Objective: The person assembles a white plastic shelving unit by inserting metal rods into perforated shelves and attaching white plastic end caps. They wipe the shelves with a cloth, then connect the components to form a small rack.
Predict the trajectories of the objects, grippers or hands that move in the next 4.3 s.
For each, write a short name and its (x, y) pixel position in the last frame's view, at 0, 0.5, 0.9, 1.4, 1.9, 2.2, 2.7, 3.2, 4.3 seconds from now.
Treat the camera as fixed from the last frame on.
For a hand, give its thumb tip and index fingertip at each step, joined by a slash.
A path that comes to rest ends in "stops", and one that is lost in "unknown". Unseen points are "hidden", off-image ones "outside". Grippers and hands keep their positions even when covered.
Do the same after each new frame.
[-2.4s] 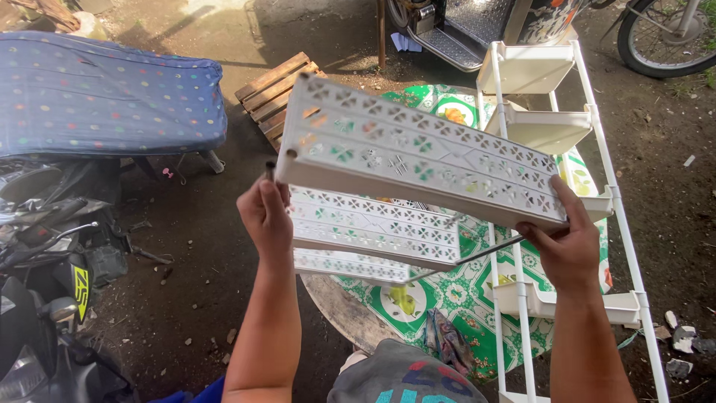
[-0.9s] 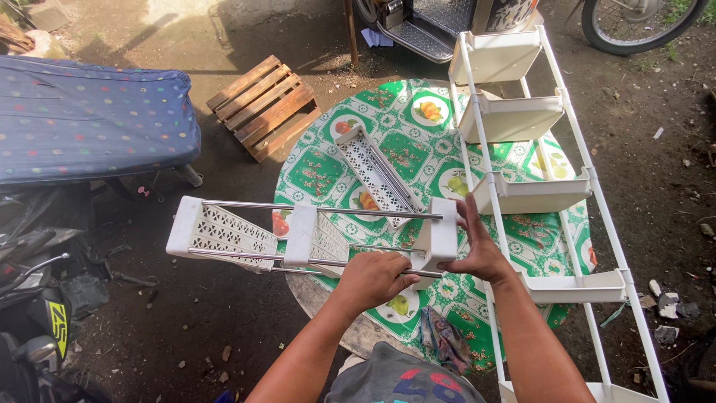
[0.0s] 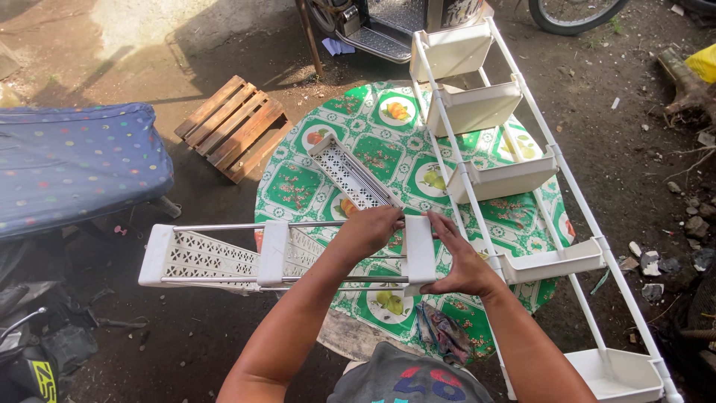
small white three-tier rack with metal rods: (293, 255) (353, 243) (397, 212) (381, 212) (352, 210) (270, 224) (291, 232) (287, 226) (282, 235)
left hand: (401, 226)/(399, 219) (382, 232)/(386, 218) (335, 228)/(333, 219) (311, 228)/(312, 223) (347, 236)/(348, 226) (384, 247)/(383, 242) (395, 222)/(392, 212) (372, 266)/(371, 257) (278, 286)/(280, 273)
right hand: (423, 293)/(428, 210) (392, 327)/(435, 226) (354, 328)/(360, 224) (330, 328)/(326, 231) (357, 327)/(379, 237) (384, 325)/(428, 239) (393, 288)/(420, 219) (381, 276)/(412, 206) (295, 308)/(309, 202)

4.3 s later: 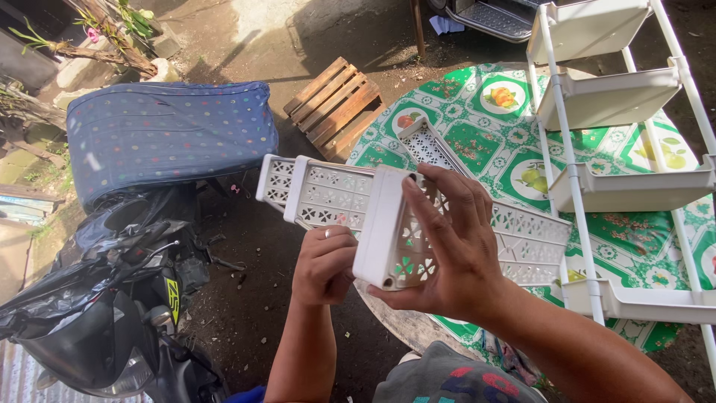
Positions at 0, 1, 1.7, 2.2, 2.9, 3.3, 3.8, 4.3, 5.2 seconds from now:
small white three-tier rack with metal rods: (375, 218) (361, 232) (370, 239) (368, 236) (364, 245) (351, 238) (360, 231) (368, 223) (374, 207)
left hand: (362, 265)/(366, 254) (446, 243)/(433, 237) (455, 260)/(452, 259) (459, 255)/(450, 256) (469, 234)/(451, 241) (455, 231)/(440, 238) (454, 230)/(451, 234) (470, 216)/(468, 219) (456, 255)/(447, 251)
right hand: (377, 290)/(414, 191) (518, 240)/(473, 228) (492, 240)/(476, 247) (645, 249)/(600, 219) (579, 222)/(550, 198) (606, 216)/(568, 198) (582, 206)/(548, 191) (555, 195)/(527, 190) (469, 287)/(507, 213)

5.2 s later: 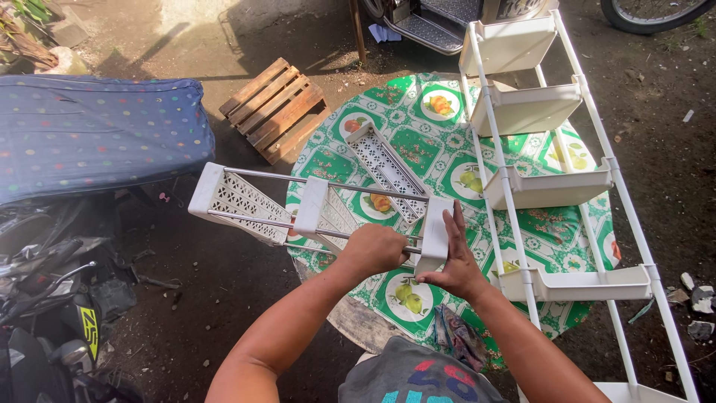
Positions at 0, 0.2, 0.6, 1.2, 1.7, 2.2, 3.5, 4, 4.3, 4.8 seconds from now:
small white three-tier rack with metal rods: (324, 216) (326, 218) (328, 219) (323, 218) (323, 220) (329, 215) (324, 212) (381, 210) (378, 226) (357, 231)
left hand: (405, 256)/(397, 254) (407, 253)/(401, 253) (411, 253)/(403, 253) (407, 246)/(398, 248) (405, 245)/(398, 247) (407, 249)/(399, 250) (401, 240)/(396, 241) (286, 119)/(285, 141) (316, 139)/(292, 133) (400, 213)/(389, 214)
right hand: (419, 285)/(447, 212) (424, 285)/(447, 213) (549, 226)/(554, 186) (543, 219)/(541, 180) (554, 216)/(541, 184) (514, 208)/(500, 182) (498, 209)/(483, 185) (523, 229)/(490, 215) (486, 235)/(465, 240) (453, 248)/(428, 247)

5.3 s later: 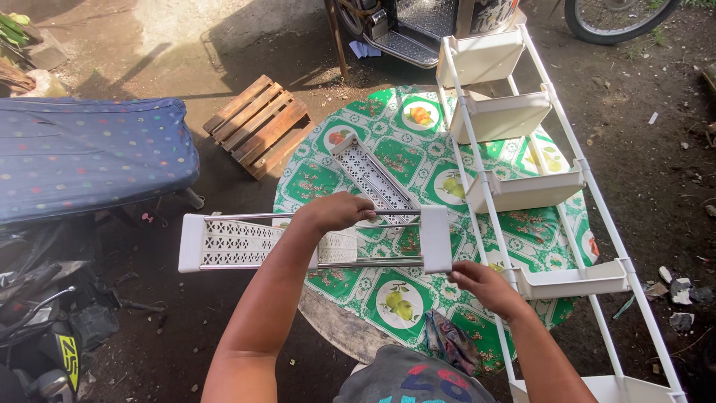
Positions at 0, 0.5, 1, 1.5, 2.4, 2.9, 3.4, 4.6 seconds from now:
small white three-tier rack with metal rods: (322, 243) (312, 218) (326, 227) (323, 223) (326, 222) (329, 221) (290, 202) (328, 201)
left hand: (376, 216)/(375, 215) (361, 206)/(353, 199) (318, 197)/(327, 188) (316, 196)/(318, 184) (310, 193)/(311, 182) (315, 192)/(314, 180) (381, 194)/(377, 190) (283, 212)/(287, 211)
right hand: (451, 274)/(445, 268) (384, 289)/(410, 202) (316, 292)/(369, 205) (313, 289)/(364, 202) (310, 289)/(360, 197) (313, 292)/(363, 196) (400, 269)/(428, 196) (309, 255)/(351, 164)

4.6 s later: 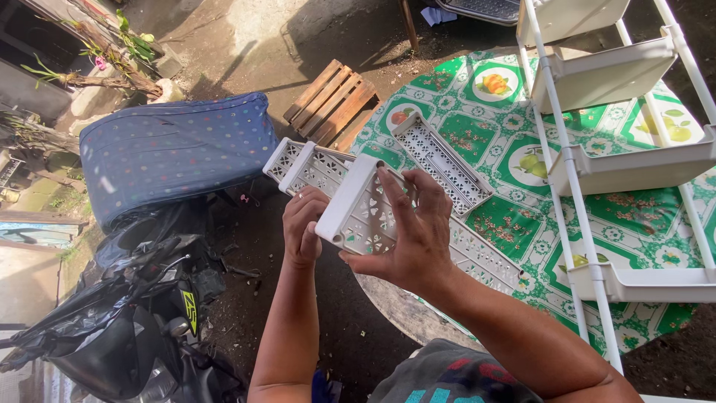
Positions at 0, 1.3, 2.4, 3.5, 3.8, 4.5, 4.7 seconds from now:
small white three-tier rack with metal rods: (364, 207) (363, 207) (359, 207) (361, 207) (362, 208) (355, 205) (336, 217)
left hand: (318, 220)/(328, 215) (322, 216)/(327, 222) (313, 203)/(323, 218) (312, 202)/(319, 217) (313, 204)/(318, 219) (342, 218)/(344, 236) (427, 243)/(408, 254)
right hand: (346, 261)/(382, 170) (352, 261)/(393, 173) (350, 260)/(390, 176) (349, 260)/(385, 175) (348, 259)/(386, 173) (383, 261)/(419, 179) (444, 266)/(468, 187)

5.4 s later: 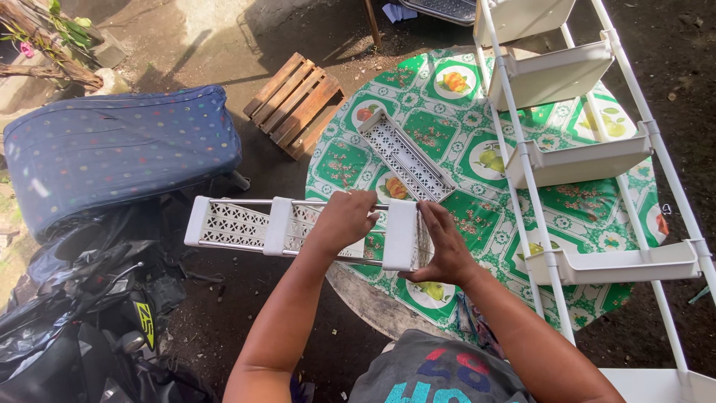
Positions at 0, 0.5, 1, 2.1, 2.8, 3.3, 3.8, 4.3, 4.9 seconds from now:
small white three-tier rack with metal rods: (308, 231) (331, 217) (349, 224) (315, 238) (320, 234) (320, 236) (319, 240) (320, 235) (308, 237)
left hand: (378, 211)/(373, 200) (304, 204)/(284, 222) (306, 197)/(290, 216) (407, 209)/(400, 209) (408, 204)/(406, 205) (414, 211)/(410, 198) (408, 243)/(394, 263) (411, 238)/(405, 238) (371, 252)/(358, 256)
right hand: (402, 276)/(421, 203) (317, 311)/(323, 235) (320, 311)/(317, 227) (423, 277)/(438, 194) (445, 194)/(425, 192) (448, 195)/(427, 192) (457, 199)/(435, 206) (468, 197)/(442, 208) (489, 211)/(469, 208)

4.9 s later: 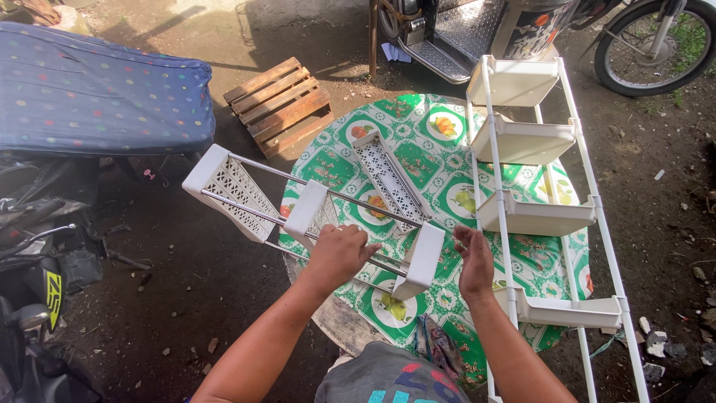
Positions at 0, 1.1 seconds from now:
small white three-tier rack with metal rods: (315, 218) (340, 182)
left hand: (377, 245)/(361, 248) (329, 219)/(316, 207)
right hand: (481, 232)/(460, 228) (360, 303)/(362, 287)

